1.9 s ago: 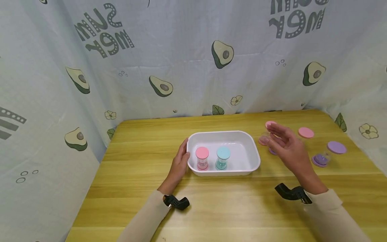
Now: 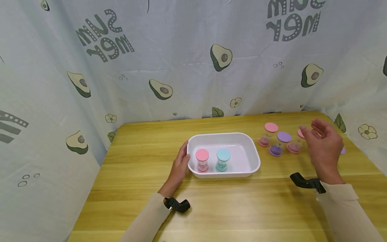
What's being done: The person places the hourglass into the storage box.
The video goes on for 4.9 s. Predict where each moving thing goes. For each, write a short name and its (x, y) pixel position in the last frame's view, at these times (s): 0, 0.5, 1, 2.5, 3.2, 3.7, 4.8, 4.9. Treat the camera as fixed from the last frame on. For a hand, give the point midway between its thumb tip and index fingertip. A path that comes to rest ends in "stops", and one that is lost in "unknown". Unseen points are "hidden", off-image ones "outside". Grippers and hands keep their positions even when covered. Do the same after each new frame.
large pink hourglass: (298, 142) (298, 142) (298, 142) (301, 143) (300, 142) (301, 142) (309, 136) (310, 136)
right hand: (317, 124) (321, 125) (322, 128) (313, 137) (311, 139) (312, 137) (322, 131) (321, 131)

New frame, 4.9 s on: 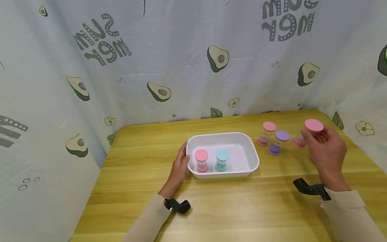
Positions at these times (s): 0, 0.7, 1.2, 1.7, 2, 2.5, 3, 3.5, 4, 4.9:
large pink hourglass: (307, 134) (304, 132) (292, 135) (278, 138) (269, 140) (257, 144) (249, 150) (245, 151) (243, 153) (243, 155)
right hand: (318, 129) (316, 127) (304, 130) (288, 133) (279, 136) (265, 140) (257, 144) (254, 146) (252, 149) (252, 149)

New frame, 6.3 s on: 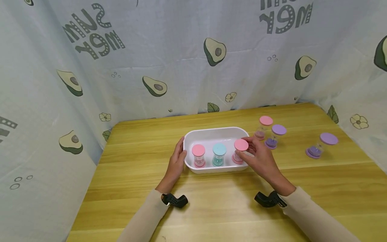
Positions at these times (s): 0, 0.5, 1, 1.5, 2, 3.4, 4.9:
right hand: (247, 147) (246, 148) (247, 147) (248, 146) (251, 142) (271, 122) (290, 122)

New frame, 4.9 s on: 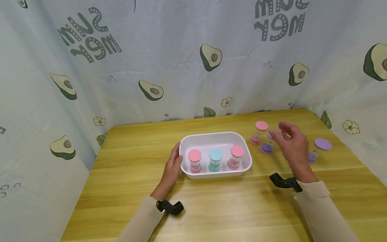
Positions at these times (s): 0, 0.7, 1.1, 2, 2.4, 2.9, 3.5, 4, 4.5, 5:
small purple hourglass: (270, 143) (271, 142) (271, 141) (270, 142) (269, 140) (268, 139) (267, 136) (265, 134) (262, 133) (254, 132)
right hand: (285, 127) (281, 132) (281, 133) (281, 134) (281, 133) (280, 131) (279, 129) (276, 126) (273, 125) (264, 123)

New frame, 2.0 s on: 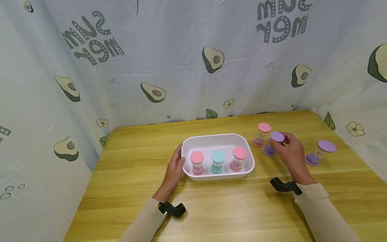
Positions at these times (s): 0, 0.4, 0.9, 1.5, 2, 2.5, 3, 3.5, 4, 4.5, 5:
small purple hourglass: (273, 144) (272, 143) (271, 141) (271, 139) (268, 137) (265, 136) (258, 135) (249, 133) (238, 134) (223, 137) (213, 138)
right hand: (284, 136) (283, 135) (283, 133) (282, 131) (279, 128) (275, 127) (266, 125) (256, 124) (243, 127) (229, 130) (219, 132)

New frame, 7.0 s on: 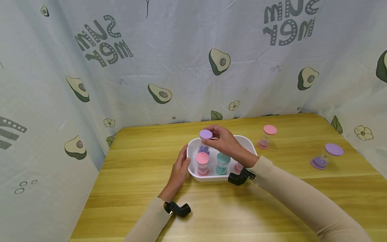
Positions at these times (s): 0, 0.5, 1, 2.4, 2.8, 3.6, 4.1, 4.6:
small purple hourglass: (205, 143) (202, 145) (202, 146) (201, 148) stops
right hand: (210, 136) (207, 139) (207, 142) (206, 143) (206, 144) (205, 145) (205, 144) (207, 141)

